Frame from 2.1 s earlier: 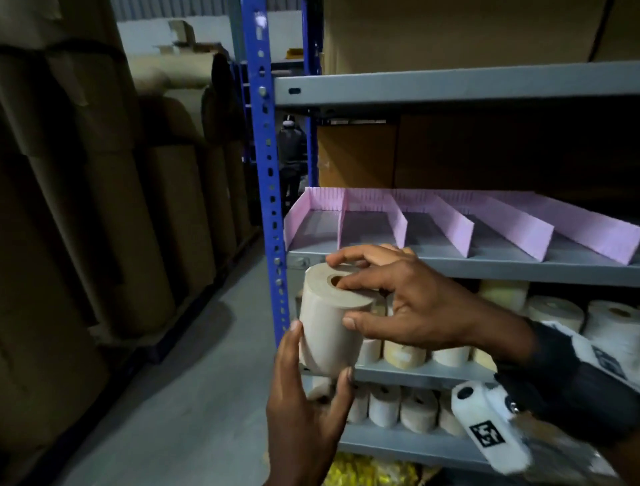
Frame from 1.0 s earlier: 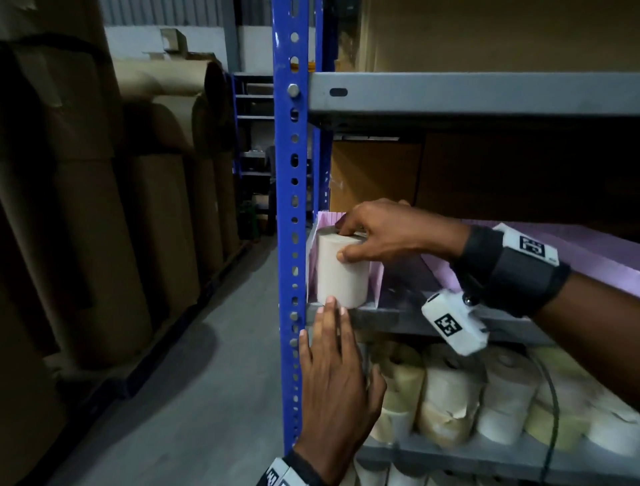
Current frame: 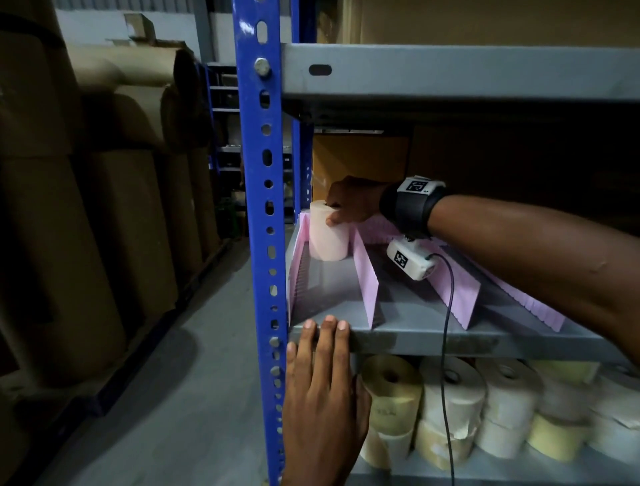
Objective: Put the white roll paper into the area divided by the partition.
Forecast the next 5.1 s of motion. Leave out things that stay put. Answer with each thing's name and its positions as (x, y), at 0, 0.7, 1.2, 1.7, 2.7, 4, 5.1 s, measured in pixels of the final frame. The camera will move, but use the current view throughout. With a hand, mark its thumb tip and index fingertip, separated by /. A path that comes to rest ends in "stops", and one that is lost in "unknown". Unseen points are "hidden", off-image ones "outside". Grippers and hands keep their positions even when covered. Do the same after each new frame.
left hand: (354, 379)/(338, 332) (357, 388)/(339, 333) (362, 417)/(332, 352) outside outside outside outside
right hand: (325, 220)/(341, 210) (325, 218)/(339, 208) (380, 256)/(374, 225) outside outside outside unknown

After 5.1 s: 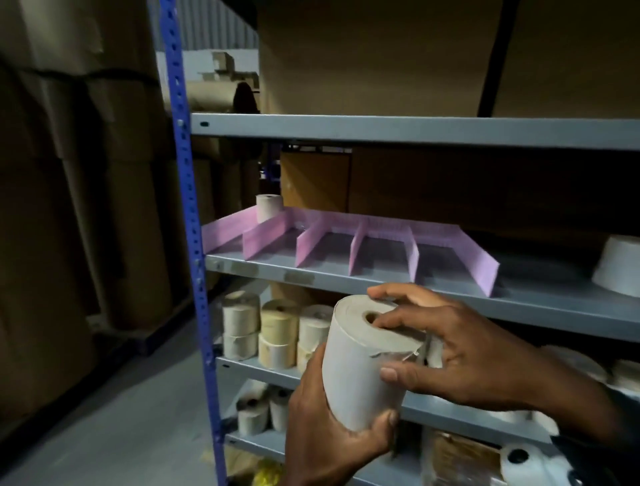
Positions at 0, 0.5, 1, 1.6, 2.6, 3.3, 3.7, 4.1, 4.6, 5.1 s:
white paper roll: (368, 363) (237, 291) (253, 248) (274, 237) (303, 219) stops
left hand: (397, 415)/(343, 334) (237, 336)/(215, 289) (266, 325)/(257, 278) (285, 295)/(276, 259) (279, 298)/(279, 269) (280, 307)/(279, 268) (280, 302)/(280, 273) (362, 344)/(377, 337) outside outside/(634, 281)
right hand: (385, 375)/(362, 324) (216, 285)/(231, 267) (235, 237)/(253, 229) (267, 232)/(281, 229) (298, 214)/(309, 207) (289, 212)/(296, 200) (283, 244)/(293, 231) (417, 324)/(430, 316) outside outside

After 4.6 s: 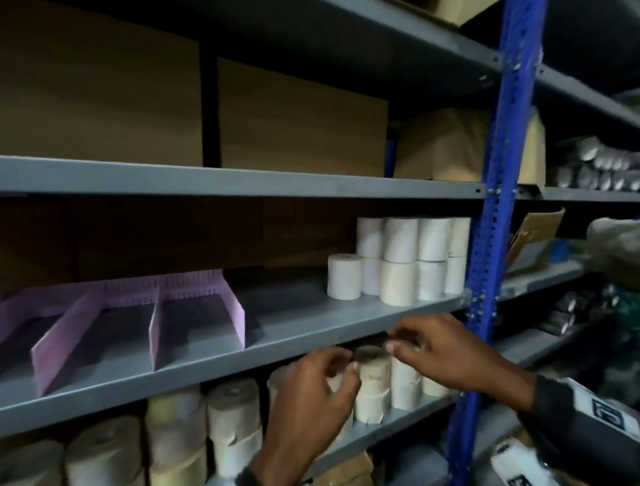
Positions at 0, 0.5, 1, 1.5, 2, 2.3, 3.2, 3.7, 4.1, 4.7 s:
white paper roll: (344, 277) (344, 277) (345, 278) (350, 277) (355, 345) (284, 465) outside outside outside (20, 318)
left hand: (358, 368)/(357, 362) (352, 289)/(343, 292) (352, 290)/(337, 286) (359, 295)/(348, 280) (382, 379)/(332, 338) outside/(249, 448) outside outside outside (8, 473)/(7, 419)
right hand: (387, 348)/(388, 338) (355, 268)/(356, 260) (340, 268)/(342, 257) (352, 268)/(349, 259) (375, 339)/(348, 315) (317, 479)/(268, 411) outside outside outside (21, 309)/(42, 298)

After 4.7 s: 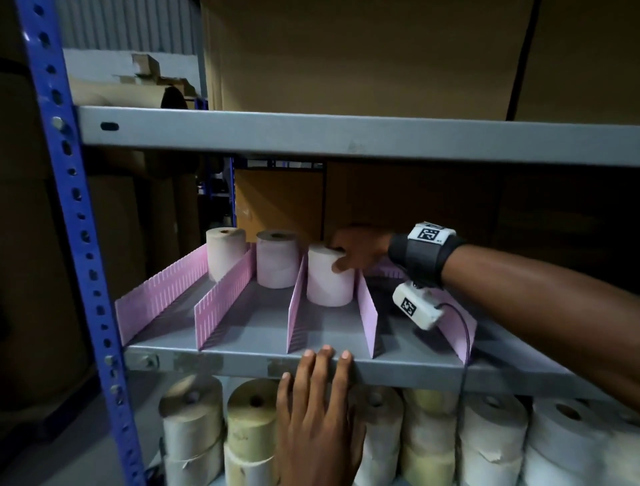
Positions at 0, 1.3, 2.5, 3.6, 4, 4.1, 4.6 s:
white paper roll: (330, 275) (333, 262) hidden hidden hidden hidden (337, 262)
left hand: (357, 420)/(345, 367) (366, 452)/(346, 371) outside outside outside outside outside
right hand: (334, 268)/(343, 260) (340, 250)/(341, 243) outside outside outside outside outside

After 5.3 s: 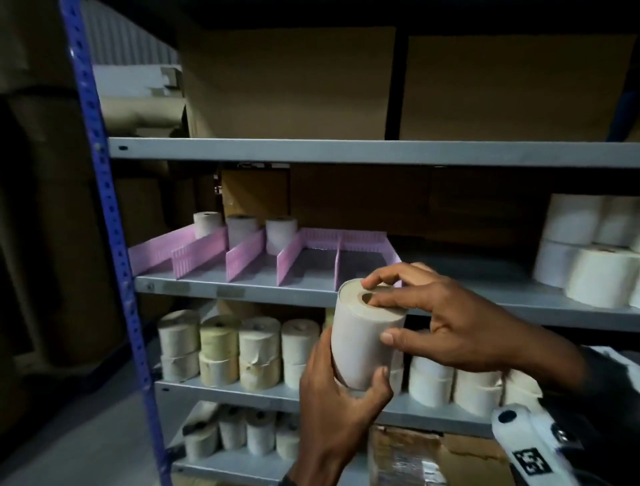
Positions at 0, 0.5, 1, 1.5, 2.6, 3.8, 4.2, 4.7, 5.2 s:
white paper roll: (365, 335) (303, 294) (305, 269) (314, 251) (322, 240) stops
left hand: (384, 372)/(350, 323) (304, 320)/(281, 292) (324, 335)/(313, 298) (320, 316)/(314, 291) (315, 319)/(313, 293) (401, 361)/(405, 341) (560, 372)/(548, 349) (598, 295)/(568, 273) (616, 292)/(577, 278)
right hand: (384, 334)/(362, 300) (302, 292)/(295, 274) (304, 259)/(302, 248) (314, 240)/(318, 236) (322, 229)/(320, 219) (463, 325)/(469, 317) (602, 315)/(603, 308) (631, 271)/(636, 259) (598, 263)/(610, 267)

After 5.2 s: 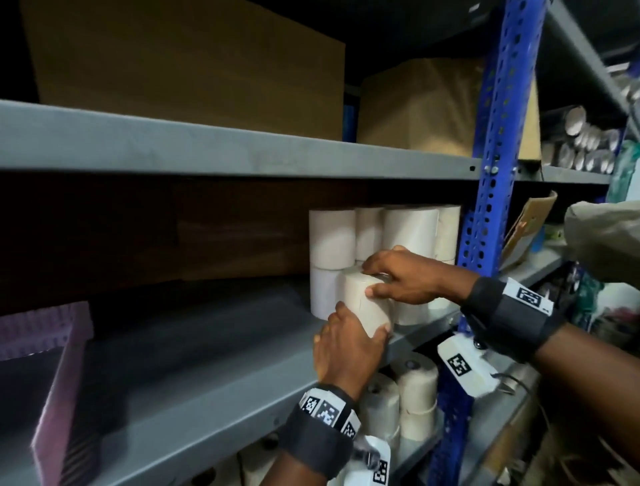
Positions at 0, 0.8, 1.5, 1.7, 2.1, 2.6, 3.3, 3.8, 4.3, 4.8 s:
white paper roll: (366, 304) (401, 402) hidden hidden hidden outside outside outside outside outside
left hand: (386, 321)/(350, 308) (442, 454)/(367, 367) unknown
right hand: (366, 292)/(376, 291) (415, 400)/(385, 354) unknown

